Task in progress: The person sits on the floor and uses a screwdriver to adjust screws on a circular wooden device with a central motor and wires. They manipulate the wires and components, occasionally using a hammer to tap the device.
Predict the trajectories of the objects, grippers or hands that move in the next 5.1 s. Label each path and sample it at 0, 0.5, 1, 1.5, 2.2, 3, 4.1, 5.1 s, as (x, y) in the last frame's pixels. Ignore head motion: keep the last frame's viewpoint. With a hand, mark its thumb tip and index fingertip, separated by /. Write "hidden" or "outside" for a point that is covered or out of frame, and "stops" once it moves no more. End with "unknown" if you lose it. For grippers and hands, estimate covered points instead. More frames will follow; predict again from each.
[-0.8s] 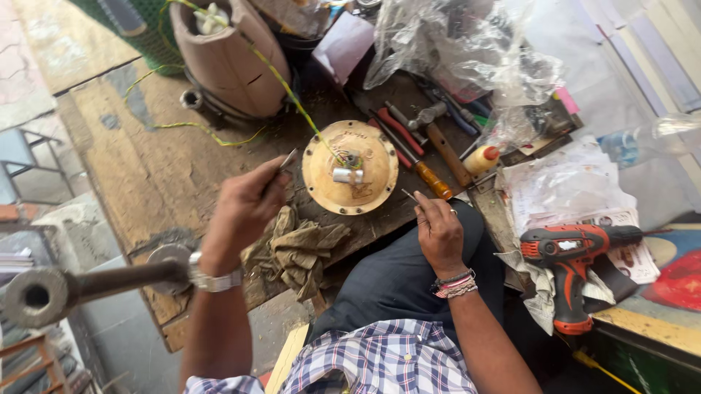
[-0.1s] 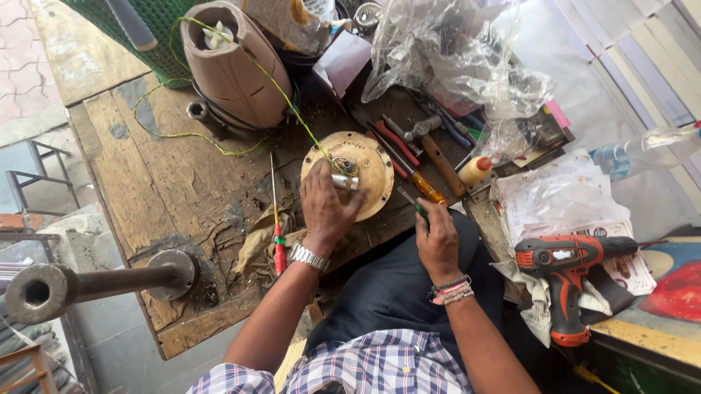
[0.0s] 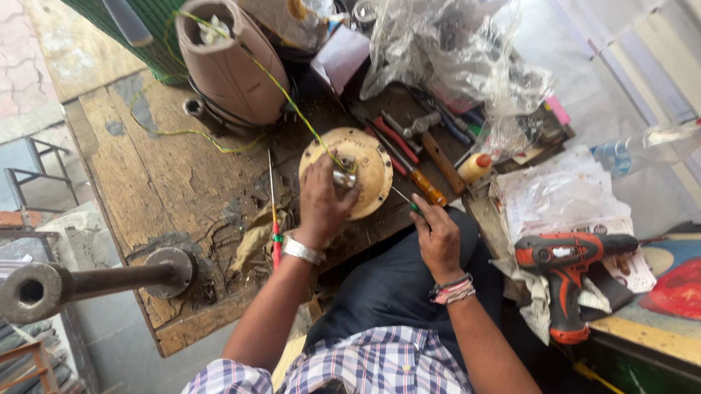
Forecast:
green-handled screwdriver: (412, 204) (372, 191) (367, 192) (369, 192) (369, 185) (375, 184) stops
right hand: (413, 214)/(415, 195) (374, 197)/(370, 188) (372, 197)/(364, 190) (373, 195)/(366, 193) (375, 193)/(375, 170) (384, 191)/(394, 171) (386, 186)/(386, 177) (380, 190)/(390, 170)

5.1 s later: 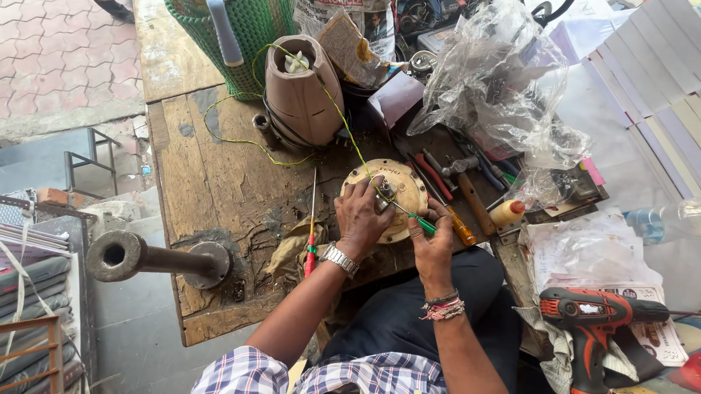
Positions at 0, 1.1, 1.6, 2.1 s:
left hand: (392, 208)/(379, 178) (368, 207)/(375, 171) stops
right hand: (414, 220)/(425, 203) (411, 216)/(412, 214) (406, 215)/(405, 214) (410, 214)/(404, 216)

